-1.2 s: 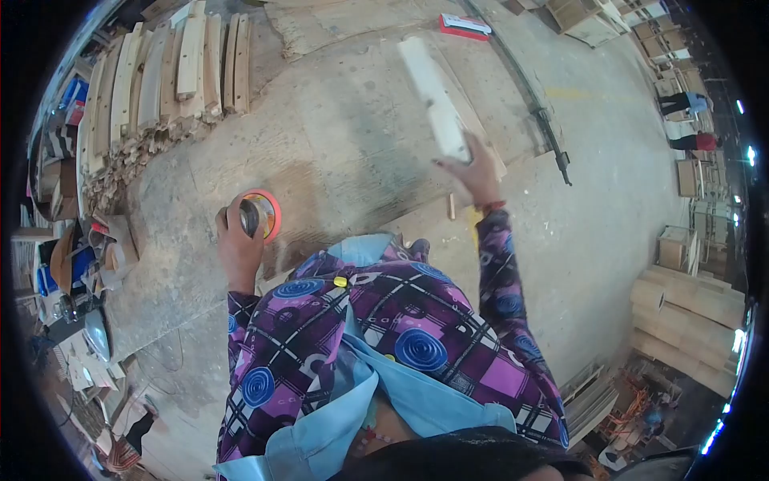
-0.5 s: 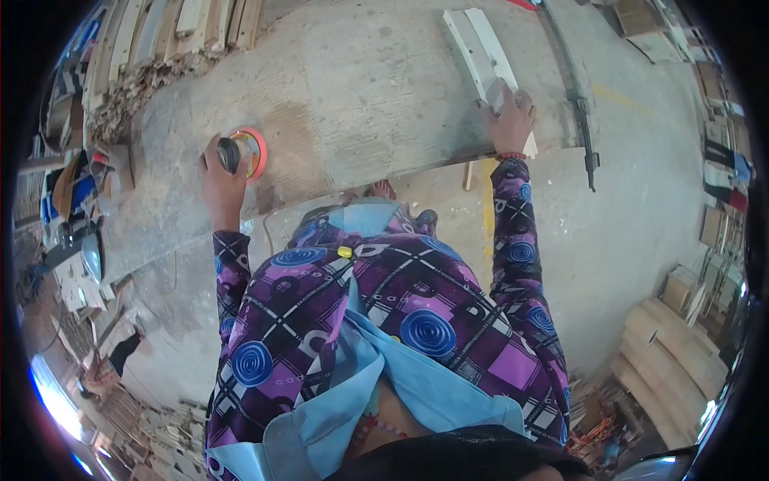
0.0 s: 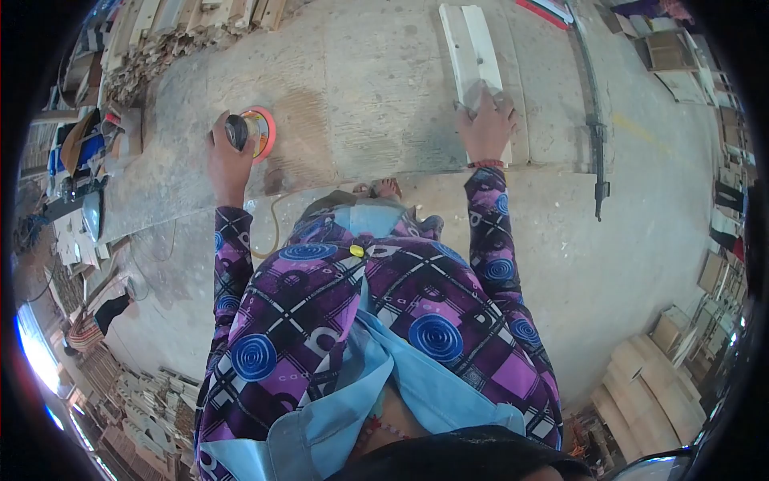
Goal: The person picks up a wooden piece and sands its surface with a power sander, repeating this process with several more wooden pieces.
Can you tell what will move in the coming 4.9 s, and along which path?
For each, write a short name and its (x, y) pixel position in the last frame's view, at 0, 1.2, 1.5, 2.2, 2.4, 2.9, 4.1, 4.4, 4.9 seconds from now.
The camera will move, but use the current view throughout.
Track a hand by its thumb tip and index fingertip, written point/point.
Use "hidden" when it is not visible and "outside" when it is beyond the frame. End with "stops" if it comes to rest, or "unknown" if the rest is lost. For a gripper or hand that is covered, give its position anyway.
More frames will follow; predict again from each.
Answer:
orange and black power sander: (251, 132) (296, 128) (319, 126) (296, 133) (280, 129) (413, 125) (343, 42) (369, 76) (311, 61)
pale curved wooden slat: (488, 77) (529, 88) stops
curved wooden slat with holes: (274, 11) (274, 11) (274, 11) (391, 117) (427, 134) (374, 120) (361, 127) (366, 130) (364, 121)
left hand: (252, 136)/(226, 112) (297, 140)/(285, 103) (319, 140)/(310, 100) (293, 146)/(279, 107) (282, 138)/(270, 99) (411, 138)/(425, 104) (343, 46)/(341, 12) (369, 87)/(372, 53) (313, 67)/(309, 32)
right hand: (459, 107)/(482, 85) (463, 68)/(461, 58) (402, 10)/outside (481, 167)/(488, 141) (492, 192)/(490, 182) (445, 174)/(437, 171) stops

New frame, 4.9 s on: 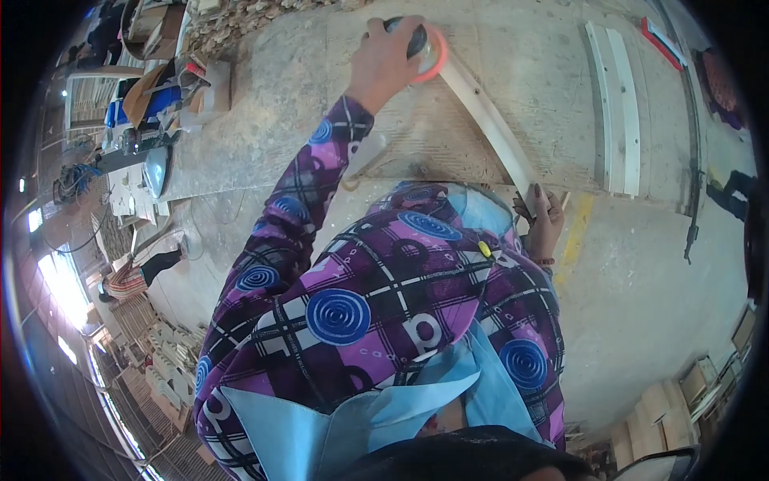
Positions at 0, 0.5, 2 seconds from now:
orange and black power sander: (419, 49) (430, 80) (378, 123)
curved wooden slat with holes: (484, 114) (497, 130) (479, 100)
left hand: (421, 56)/(419, 20) (423, 91)/(432, 52) (382, 133)/(363, 93)
right hand: (538, 190)/(533, 186) (540, 187)/(532, 187) (514, 125)/(515, 97)

